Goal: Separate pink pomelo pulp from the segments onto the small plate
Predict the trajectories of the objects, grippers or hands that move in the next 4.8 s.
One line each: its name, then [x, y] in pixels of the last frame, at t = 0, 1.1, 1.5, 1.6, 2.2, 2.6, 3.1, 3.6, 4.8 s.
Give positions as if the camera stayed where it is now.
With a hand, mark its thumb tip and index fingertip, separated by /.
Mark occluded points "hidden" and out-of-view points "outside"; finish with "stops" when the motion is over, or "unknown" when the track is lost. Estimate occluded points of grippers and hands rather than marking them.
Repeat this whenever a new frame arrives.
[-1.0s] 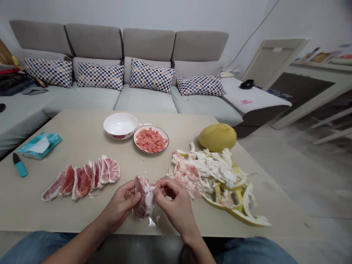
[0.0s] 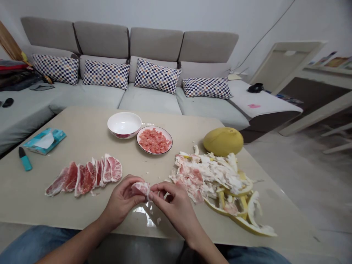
pink pomelo segment: [141, 190] [141, 188] [137, 186] stops
left hand: [145, 196]/[144, 183] [139, 188]/[135, 174] [138, 181]/[134, 171] [139, 182]/[135, 171] [139, 181]/[137, 172] [140, 183]/[137, 173] [141, 189]/[137, 175] [138, 181]/[135, 173] [140, 191]/[134, 176]
right hand: [150, 194]/[149, 193] [155, 192]/[155, 195] [164, 185]/[155, 188] [159, 186]/[151, 187] [153, 195]/[152, 200] [151, 193]/[149, 187] [149, 193]/[148, 199] [157, 193]/[156, 195] [151, 195]/[148, 191]

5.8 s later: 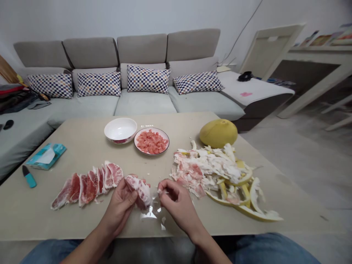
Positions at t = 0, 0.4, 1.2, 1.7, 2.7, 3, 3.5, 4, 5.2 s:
pink pomelo segment: [139, 190] [139, 192] [137, 201] [136, 191] [140, 195] [140, 194] [139, 193] [137, 193] [136, 194]
left hand: [138, 190]/[136, 178] [134, 183]/[137, 177] [145, 206]/[139, 196] [137, 196]/[131, 182] [142, 200]/[141, 186] [143, 198]/[141, 184] [141, 198]/[140, 184] [136, 193]/[137, 180] [141, 198]/[137, 187]
right hand: [160, 193]/[158, 195] [176, 178]/[175, 185] [151, 199]/[146, 198] [159, 198]/[155, 198] [152, 202]/[145, 198] [154, 198]/[149, 199] [152, 198]/[145, 193] [165, 189]/[158, 188] [149, 202]/[145, 202]

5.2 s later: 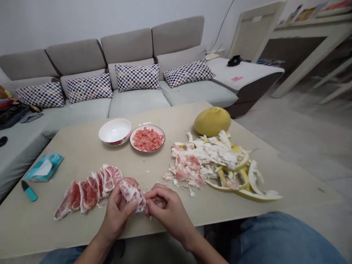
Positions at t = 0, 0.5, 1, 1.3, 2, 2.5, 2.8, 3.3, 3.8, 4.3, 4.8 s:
pink pomelo segment: [133, 194] [134, 195] [130, 186] [133, 189] [132, 188] [135, 193] [134, 191] [135, 190] [137, 191] [134, 192] [132, 191]
left hand: [138, 198]/[134, 187] [136, 197]/[133, 186] [132, 187]/[128, 179] [126, 179]/[126, 176] [133, 187]/[130, 180] [133, 189]/[131, 179] [128, 183]/[129, 172] [133, 191]/[129, 172] [135, 192]/[131, 175] [135, 192]/[130, 173] [127, 187]/[128, 171]
right hand: [147, 201]/[143, 201] [143, 204]/[144, 205] [152, 204]/[147, 203] [173, 182]/[167, 181] [146, 198]/[143, 196] [151, 194]/[145, 195] [169, 179]/[166, 182] [146, 202]/[142, 200] [150, 200]/[145, 202] [147, 203]/[142, 204] [173, 180]/[167, 179]

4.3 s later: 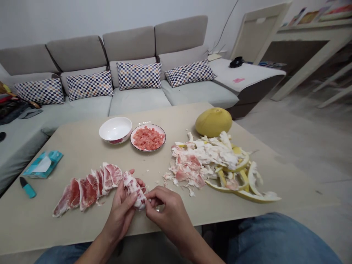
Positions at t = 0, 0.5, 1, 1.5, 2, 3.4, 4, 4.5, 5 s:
left hand: [136, 191]/[131, 171] [128, 185]/[129, 170] [133, 184]/[130, 170] [135, 188]/[128, 176] [131, 184]/[129, 176] [125, 183]/[130, 168] [125, 182]/[126, 165] [140, 192]/[135, 177] [139, 191]/[138, 186]
right hand: [148, 201]/[143, 202] [174, 179]/[168, 178] [151, 200]/[149, 192] [149, 198]/[144, 202] [154, 196]/[146, 197] [185, 171]/[181, 169] [168, 197]/[160, 199] [146, 197]/[148, 194] [148, 196]/[147, 191]

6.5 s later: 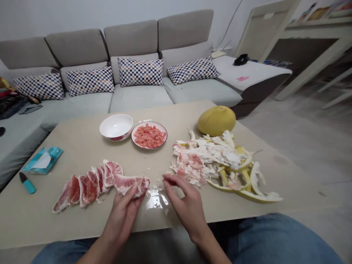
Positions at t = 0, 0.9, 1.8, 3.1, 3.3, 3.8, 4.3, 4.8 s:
pink pomelo segment: [131, 185] [137, 188] [139, 189] [134, 193] [131, 195] [133, 198] [132, 195] [139, 199]
left hand: [138, 184]/[140, 180] [143, 187]/[143, 182] [143, 190]/[145, 181] [134, 181]/[140, 184] [132, 183]/[135, 186] [134, 186]/[136, 189] [133, 185]/[139, 185] [135, 182]/[146, 180]
right hand: [166, 183]/[162, 178] [164, 187]/[162, 192] [157, 195]/[151, 195] [139, 207]/[138, 204] [140, 204]/[138, 208] [145, 201]/[140, 206] [145, 204]/[142, 208] [157, 193]/[154, 194]

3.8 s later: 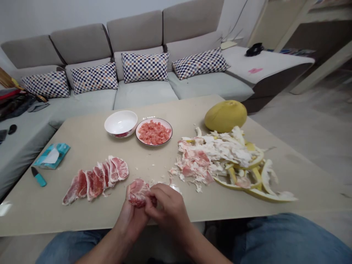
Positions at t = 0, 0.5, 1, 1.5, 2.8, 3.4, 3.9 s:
pink pomelo segment: [139, 194] [138, 191] [145, 195] [148, 199] [150, 200] [148, 202] [149, 203]
left hand: [139, 182]/[141, 185] [138, 181]/[144, 182] [141, 178]/[151, 177] [146, 178]/[158, 184] [151, 181]/[156, 191] [148, 179]/[161, 190] [150, 181]/[160, 193]
right hand: [151, 197]/[146, 202] [151, 200]/[148, 204] [163, 190]/[160, 191] [180, 169]/[180, 171] [164, 194]/[160, 199] [202, 173]/[196, 167] [160, 206]/[157, 212]

